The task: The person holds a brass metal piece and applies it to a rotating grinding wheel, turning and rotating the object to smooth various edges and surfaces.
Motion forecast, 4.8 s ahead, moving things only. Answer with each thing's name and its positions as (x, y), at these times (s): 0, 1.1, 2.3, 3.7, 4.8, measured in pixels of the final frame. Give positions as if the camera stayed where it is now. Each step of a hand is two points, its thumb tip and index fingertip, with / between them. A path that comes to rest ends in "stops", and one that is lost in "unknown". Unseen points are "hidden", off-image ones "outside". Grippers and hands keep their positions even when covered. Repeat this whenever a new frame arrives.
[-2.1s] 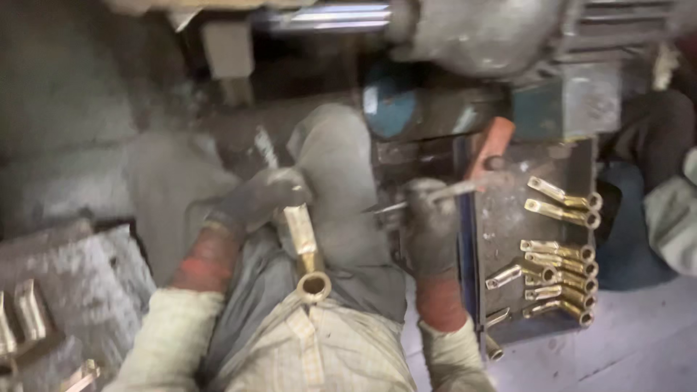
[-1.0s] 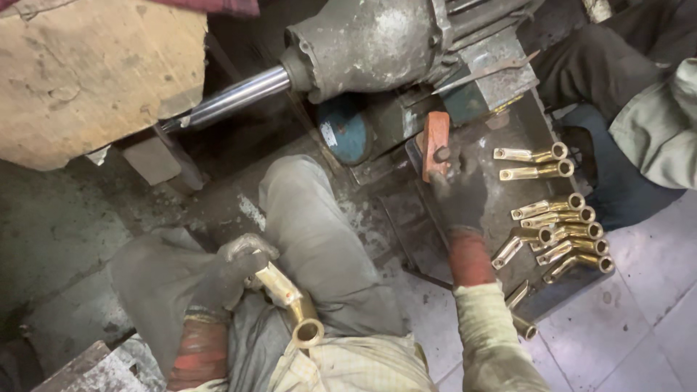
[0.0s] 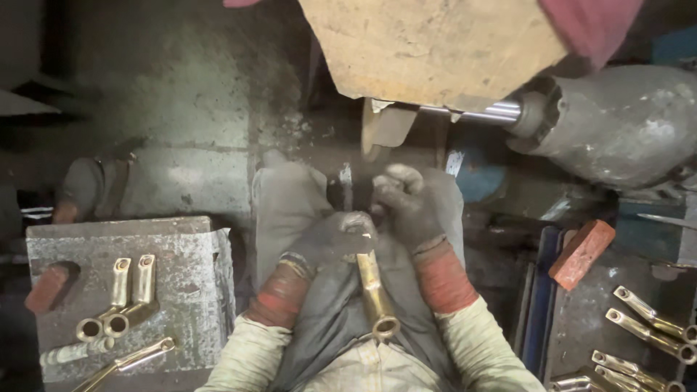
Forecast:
brass arm with tubular socket: (374, 292) (377, 286) (368, 246) (385, 203) (375, 182)
left hand: (372, 243)/(372, 243) (372, 242)/(376, 240) (323, 214)/(330, 207) (336, 185)/(343, 186) (333, 158)/(333, 166)
right hand: (382, 189)/(390, 171) (489, 202)/(527, 180) (446, 251)/(457, 219) (378, 228)/(391, 195) (417, 168)/(378, 181)

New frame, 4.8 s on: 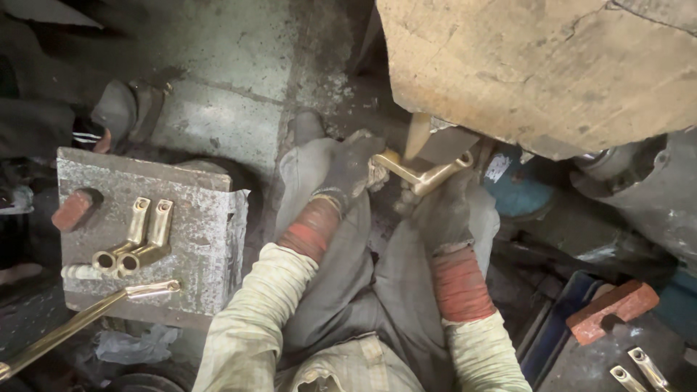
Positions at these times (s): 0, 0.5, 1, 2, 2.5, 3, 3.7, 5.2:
brass arm with tubular socket: (420, 176) (427, 177) (443, 239) (449, 208) (433, 173) (430, 172) (461, 188) (451, 189)
left hand: (379, 139)/(377, 148) (386, 141)/(385, 148) (397, 203)/(406, 195) (397, 186)/(403, 181) (388, 152)/(386, 159) (386, 146)/(389, 156) (410, 171)/(408, 177) (397, 168)/(398, 174)
right hand: (474, 172)/(424, 174) (479, 169)/(428, 169) (448, 252)/(465, 230) (452, 209)/(464, 194) (483, 158)/(447, 166) (430, 179)/(479, 143) (462, 189)/(471, 175) (452, 198)/(464, 185)

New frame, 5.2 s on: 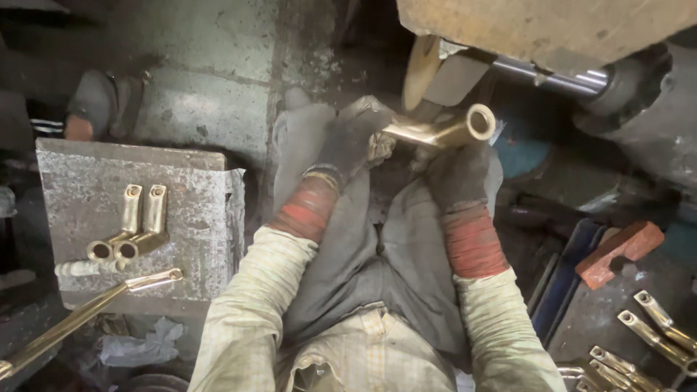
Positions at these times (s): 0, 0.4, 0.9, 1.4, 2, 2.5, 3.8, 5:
brass arm with tubular socket: (438, 134) (418, 130) (427, 126) (454, 173) (454, 171) (447, 158) (450, 161) (426, 229)
left hand: (382, 114)/(383, 122) (372, 103)/(371, 111) (381, 103)/(381, 112) (402, 154)/(406, 150) (399, 156)/(409, 147) (391, 146)/(401, 137) (402, 126)/(402, 136) (380, 188)/(389, 178)
right hand: (440, 146)/(450, 131) (414, 133)/(428, 127) (422, 131)/(434, 116) (502, 172)/(471, 151) (520, 169)/(476, 132) (510, 140)/(460, 119) (478, 155)/(464, 142) (422, 278)/(469, 245)

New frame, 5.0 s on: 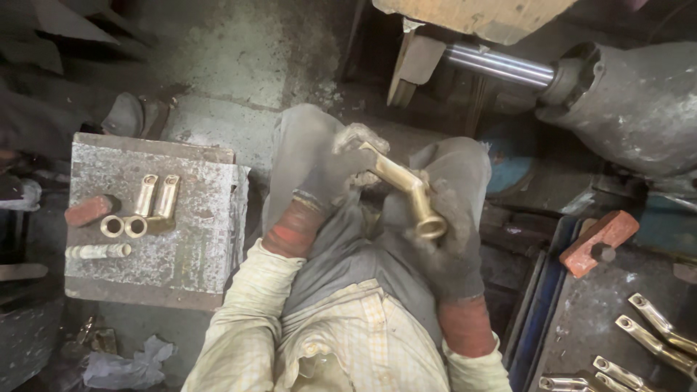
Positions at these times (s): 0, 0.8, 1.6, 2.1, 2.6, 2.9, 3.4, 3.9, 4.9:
brass arm with tubular socket: (409, 185) (411, 216) (409, 214) (409, 209) (385, 185) (396, 192) (401, 204) (391, 162) (390, 154)
left hand: (370, 154)/(378, 148) (377, 167)/(385, 156) (372, 164)/(379, 157) (373, 165)/(382, 156) (373, 151)/(375, 148) (392, 173)/(388, 159) (414, 189)/(430, 174) (391, 138)/(401, 132) (397, 124)/(397, 128)
right hand: (408, 228)/(445, 190) (415, 246)/(398, 208) (411, 238)/(391, 213) (400, 236)/(395, 208) (375, 237)/(390, 195) (377, 231)/(415, 184) (400, 183)/(398, 154) (387, 161)/(395, 152) (386, 150)/(387, 146)

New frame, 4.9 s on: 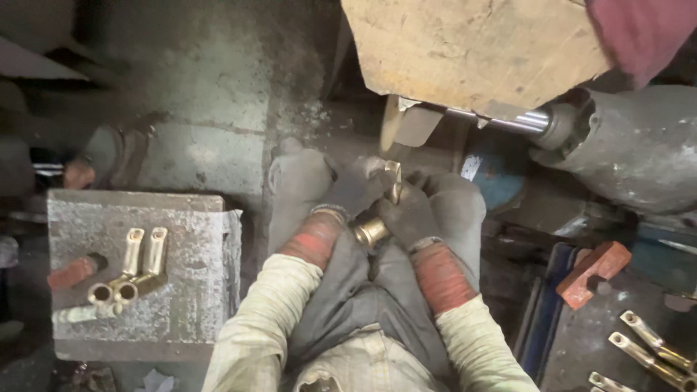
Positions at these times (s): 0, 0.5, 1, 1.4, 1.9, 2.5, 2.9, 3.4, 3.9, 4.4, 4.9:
brass arm with tubular socket: (386, 201) (382, 201) (392, 229) (416, 262) (398, 275) (377, 243) (388, 242) (388, 224) (391, 221) (391, 224) (393, 217)
left hand: (392, 173)/(392, 172) (388, 172)/(387, 175) (404, 239)/(401, 220) (428, 285)/(429, 264) (411, 264)/(407, 248) (353, 201)/(353, 206) (343, 163)/(362, 172) (364, 143)/(383, 177) (371, 144)/(393, 175) (367, 154)/(389, 175) (375, 146)/(394, 182)
right hand: (381, 199)/(381, 192) (375, 199)/(376, 195) (380, 216)/(376, 198) (384, 250)/(388, 212) (377, 262)/(371, 240) (388, 277)/(399, 246) (432, 262)/(423, 236) (429, 242)/(419, 227) (420, 241)/(417, 232) (422, 245)/(415, 226) (423, 236)/(410, 225)

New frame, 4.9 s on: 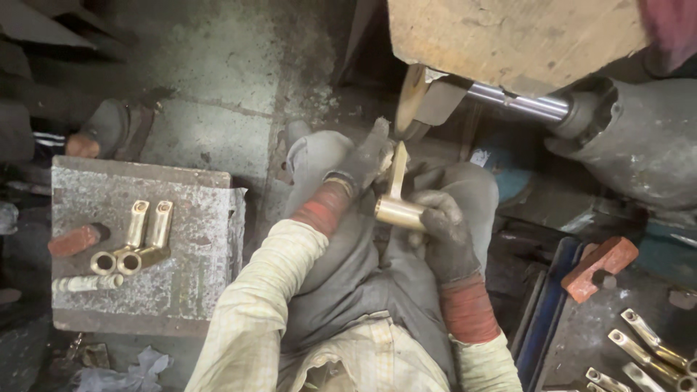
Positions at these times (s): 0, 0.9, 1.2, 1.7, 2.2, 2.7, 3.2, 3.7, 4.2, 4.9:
brass arm with tubular socket: (399, 194) (401, 175) (402, 165) (413, 170) (406, 264) (415, 273) (433, 258) (432, 182) (420, 172) (402, 170)
left hand: (383, 120)/(401, 159) (386, 124)/(392, 129) (372, 115)/(407, 124) (375, 118)/(404, 139) (342, 192)/(402, 191) (343, 203)/(396, 198) (368, 169)/(391, 169) (380, 129)/(399, 160) (370, 121)/(400, 145) (357, 127)/(374, 145)
right hand: (430, 211)/(416, 201) (414, 153)/(402, 154) (423, 146)/(411, 153) (421, 187)/(427, 180) (452, 292)/(439, 248) (459, 283)/(465, 253) (499, 248)/(477, 213) (474, 154)/(464, 148) (452, 143)/(447, 141) (431, 130)/(432, 130)

